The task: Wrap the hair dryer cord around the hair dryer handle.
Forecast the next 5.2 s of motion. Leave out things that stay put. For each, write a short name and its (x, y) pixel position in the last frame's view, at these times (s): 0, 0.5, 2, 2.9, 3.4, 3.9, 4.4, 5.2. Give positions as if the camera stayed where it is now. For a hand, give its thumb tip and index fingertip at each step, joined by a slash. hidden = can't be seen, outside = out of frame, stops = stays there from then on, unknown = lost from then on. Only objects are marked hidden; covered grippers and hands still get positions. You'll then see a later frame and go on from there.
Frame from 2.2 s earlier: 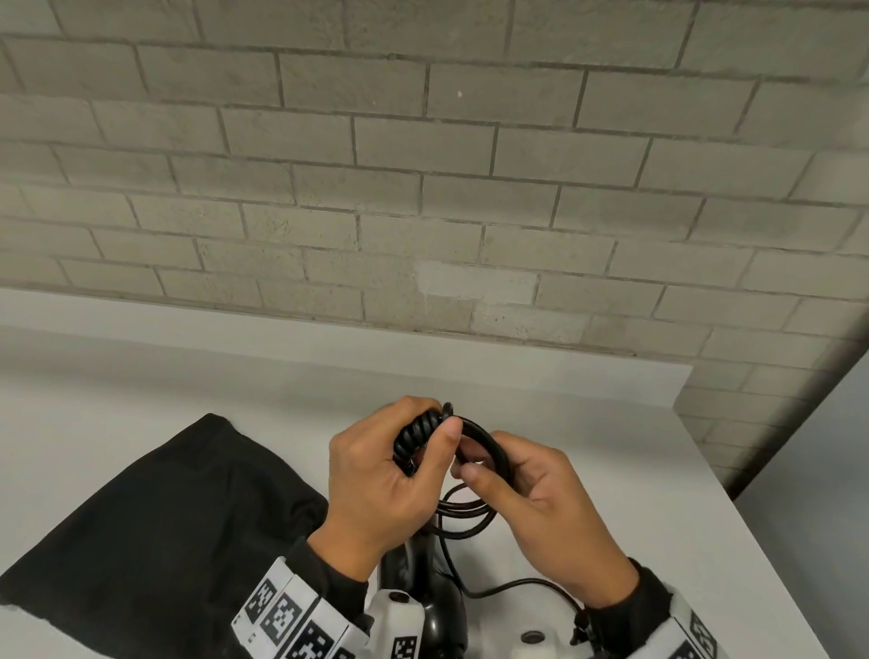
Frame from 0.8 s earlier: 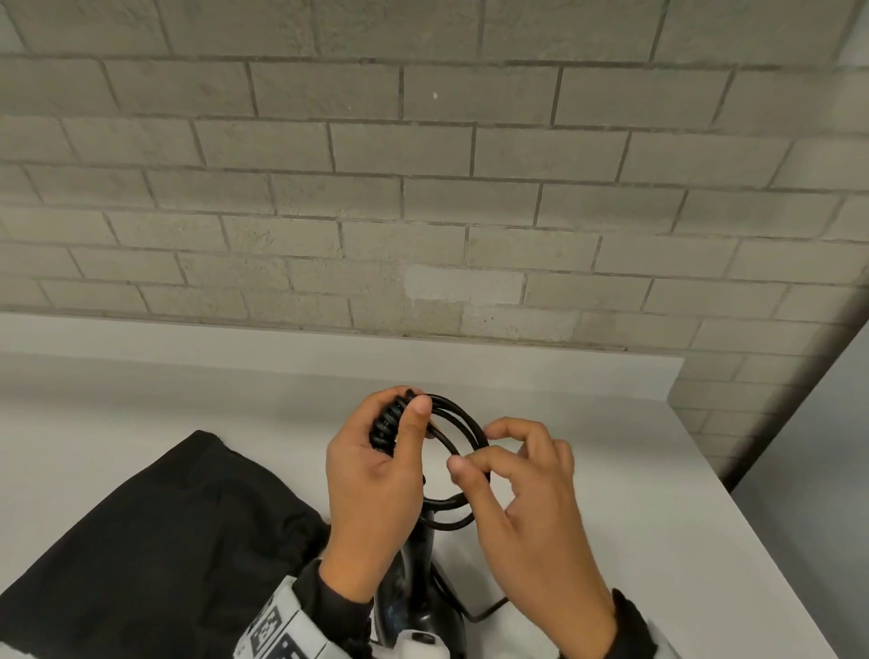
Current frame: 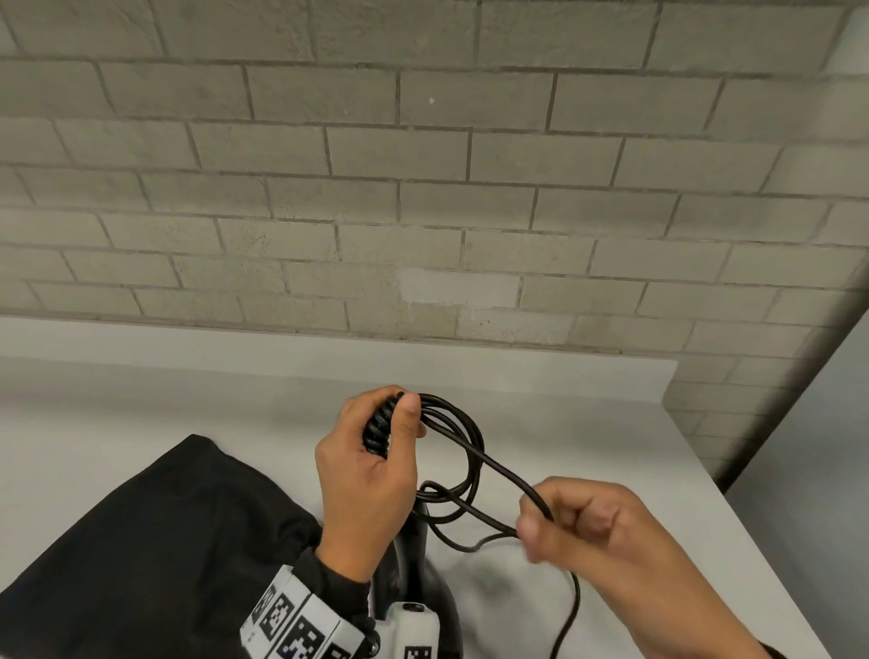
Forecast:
black hair dryer with power cord: (410, 557) (418, 559) (397, 542) (421, 593) (427, 600) (417, 595) (417, 585) (422, 572)
left hand: (412, 400)/(417, 403) (422, 403)/(429, 407) (374, 399)/(388, 403) (464, 456)/(459, 442) (475, 461)/(466, 460) (448, 441)/(448, 446) (448, 438)/(457, 420) (434, 415)/(438, 412)
right hand: (522, 535)/(540, 558) (608, 608)/(629, 603) (542, 642)/(535, 573) (470, 399)/(467, 405) (475, 413)/(467, 417) (446, 501)/(437, 459) (459, 475)/(449, 485) (479, 441)/(493, 523)

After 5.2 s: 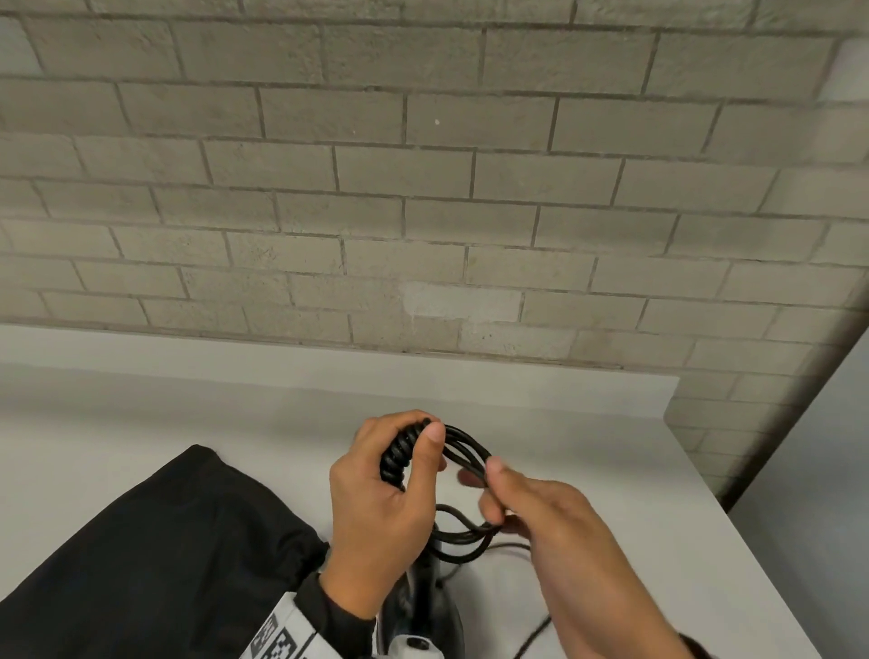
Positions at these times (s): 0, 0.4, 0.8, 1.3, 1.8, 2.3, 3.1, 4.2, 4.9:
black hair dryer with power cord: (424, 587) (418, 575) (434, 566) (409, 543) (405, 553) (402, 572) (403, 553) (426, 589) (454, 589)
left hand: (437, 429)/(441, 426) (435, 423)/(442, 424) (440, 419)/(447, 422) (385, 405)/(397, 407) (394, 410)/(404, 412) (413, 421)/(421, 420) (403, 412)/(410, 415) (455, 447)/(460, 447) (473, 470)/(475, 460)
right hand: (481, 455)/(494, 538) (504, 559)/(503, 558) (579, 556)/(573, 566) (615, 595)/(619, 599) (647, 619)/outside (507, 562)/(542, 577) unknown

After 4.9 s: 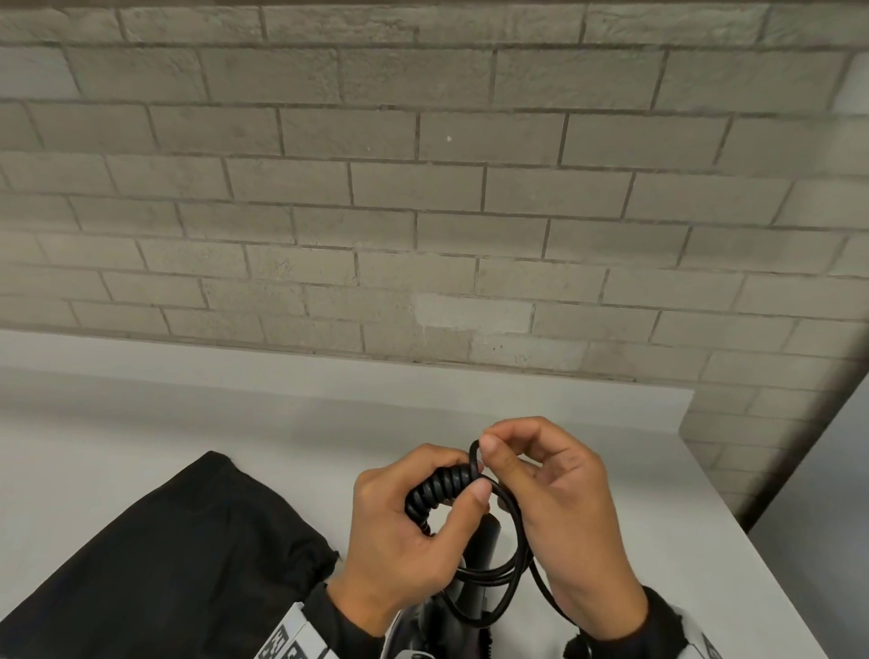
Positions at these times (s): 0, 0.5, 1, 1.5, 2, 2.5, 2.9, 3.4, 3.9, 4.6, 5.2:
black hair dryer with power cord: (462, 598) (447, 601) (443, 589) (448, 582) (444, 583) (448, 572) (446, 565) (458, 577) (457, 556) (436, 548) (452, 565)
left hand: (481, 480)/(483, 469) (456, 461)/(456, 449) (474, 453)/(486, 446) (469, 445)/(476, 424) (490, 465)/(484, 432) (480, 443)/(481, 421) (470, 436)/(469, 415) (491, 451)/(490, 429) (463, 426)/(461, 409) (429, 416)/(427, 402) (460, 430)/(457, 415)
right hand: (484, 447)/(483, 450) (461, 509)/(458, 474) (483, 488)/(476, 476) (477, 489)/(485, 489) (520, 450)/(535, 515) (524, 492)/(504, 495) (522, 575)/(527, 573) outside/(581, 634) (636, 589)/(584, 535) (602, 620)/(609, 650) outside/(622, 631)

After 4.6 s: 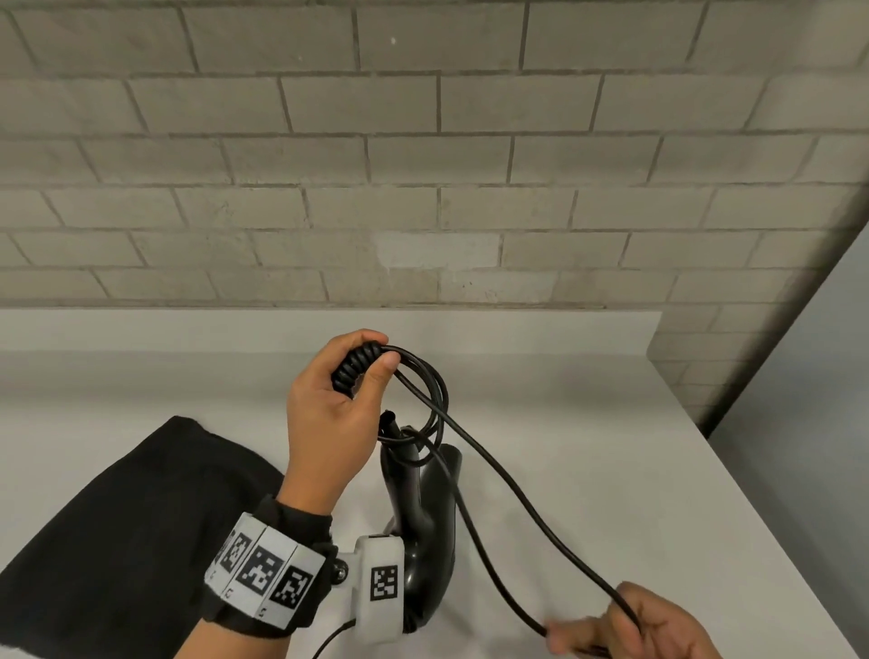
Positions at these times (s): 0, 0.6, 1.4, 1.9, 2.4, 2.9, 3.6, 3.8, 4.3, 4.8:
black hair dryer with power cord: (409, 486) (428, 500) (437, 508) (445, 509) (442, 534) (441, 545) (441, 539) (441, 535) (434, 532) (438, 520)
left hand: (392, 356)/(388, 341) (425, 366)/(421, 352) (444, 377)/(441, 360) (448, 384)/(445, 366) (470, 411)/(459, 380) (478, 423)/(469, 406) (447, 406)/(433, 387) (450, 400)/(441, 383) (464, 397)/(467, 370) (467, 396)/(463, 374)
right hand: (576, 533)/(582, 559) (569, 575)/(594, 540) (590, 587)/(531, 562) (533, 492)/(546, 440) (504, 368)/(496, 358) (472, 368)/(467, 362) (458, 434)/(450, 422) (457, 435)/(457, 442) (459, 445)/(461, 429) (463, 428)/(459, 446)

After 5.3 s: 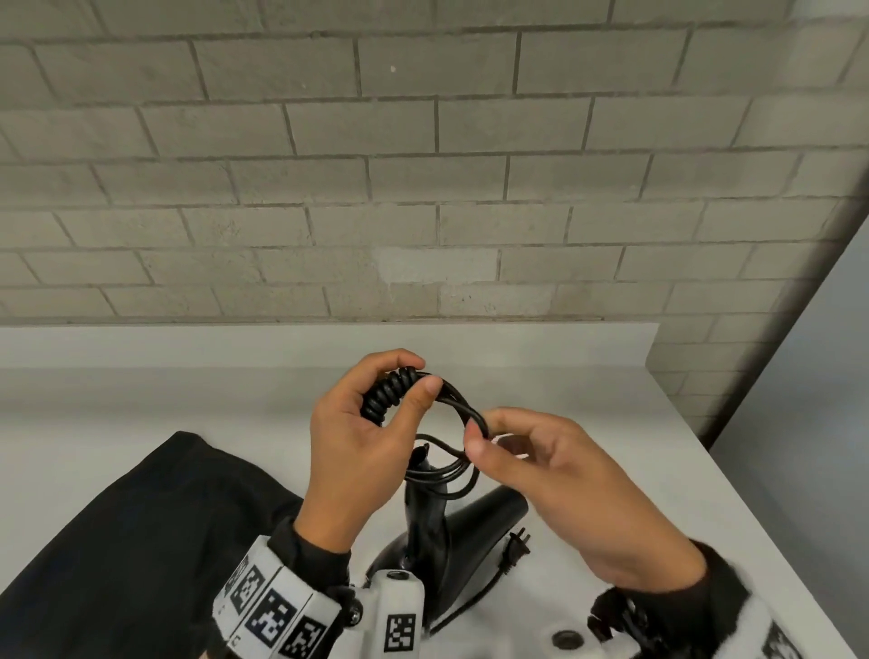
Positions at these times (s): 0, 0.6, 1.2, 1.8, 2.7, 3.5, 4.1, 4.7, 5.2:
black hair dryer with power cord: (425, 514) (435, 515) (432, 512) (423, 512) (436, 510) (432, 524) (429, 519) (431, 523) (435, 537)
left hand: (435, 383)/(427, 366) (448, 386)/(437, 371) (433, 377)/(424, 367) (422, 375)/(414, 366) (440, 382)/(431, 373) (439, 393)/(425, 368) (430, 383)/(420, 364) (434, 389)/(425, 374) (456, 398)/(445, 379)
right hand: (466, 427)/(463, 455) (515, 421)/(505, 482) (548, 486)/(535, 475) (569, 611)/(534, 589) (623, 642)/outside (575, 507)/(583, 515) (468, 521)/(464, 509) (523, 568)/(523, 570) (486, 437)/(482, 414)

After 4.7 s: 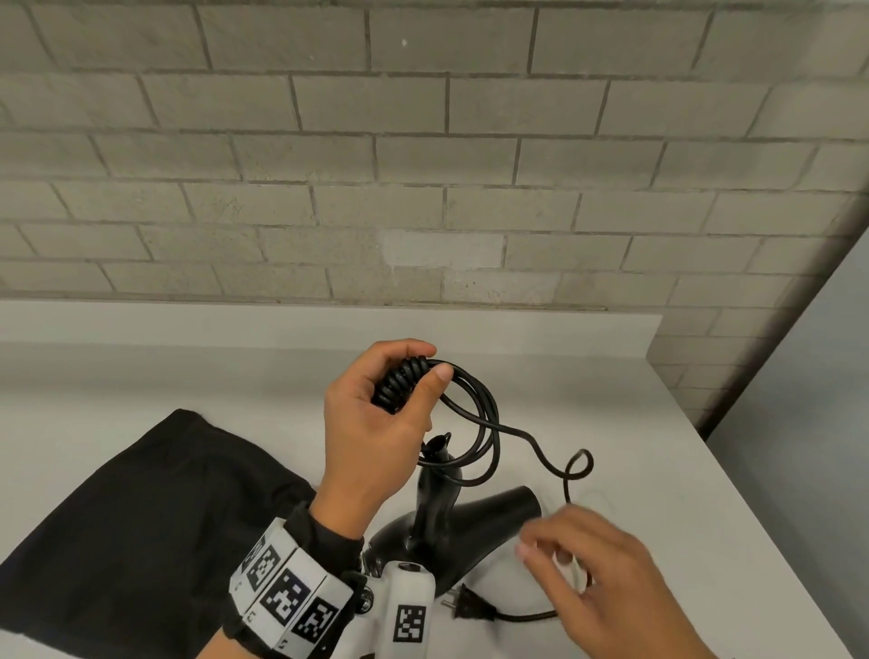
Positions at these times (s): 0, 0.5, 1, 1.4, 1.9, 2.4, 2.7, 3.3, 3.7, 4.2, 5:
black hair dryer with power cord: (436, 503) (440, 517) (443, 531) (445, 522) (446, 504) (445, 495) (440, 492) (441, 494) (445, 492) (432, 480) (439, 486)
left hand: (441, 371)/(433, 355) (464, 380)/(453, 361) (471, 407)/(454, 388) (457, 393)/(439, 380) (457, 372)/(460, 362) (444, 357)/(445, 344) (439, 354)/(436, 347) (444, 356)/(437, 348) (450, 356)/(439, 346) (414, 343)/(407, 340) (433, 352)/(425, 347)
right hand: (525, 550)/(524, 551) (495, 419)/(490, 397) (467, 361)/(466, 353) (468, 395)/(449, 418) (460, 429)/(455, 402) (464, 412)/(473, 401) (483, 385)/(475, 441) (494, 418)/(481, 448) (498, 469)/(482, 457) (503, 542)/(511, 534) (584, 541)/(594, 522)

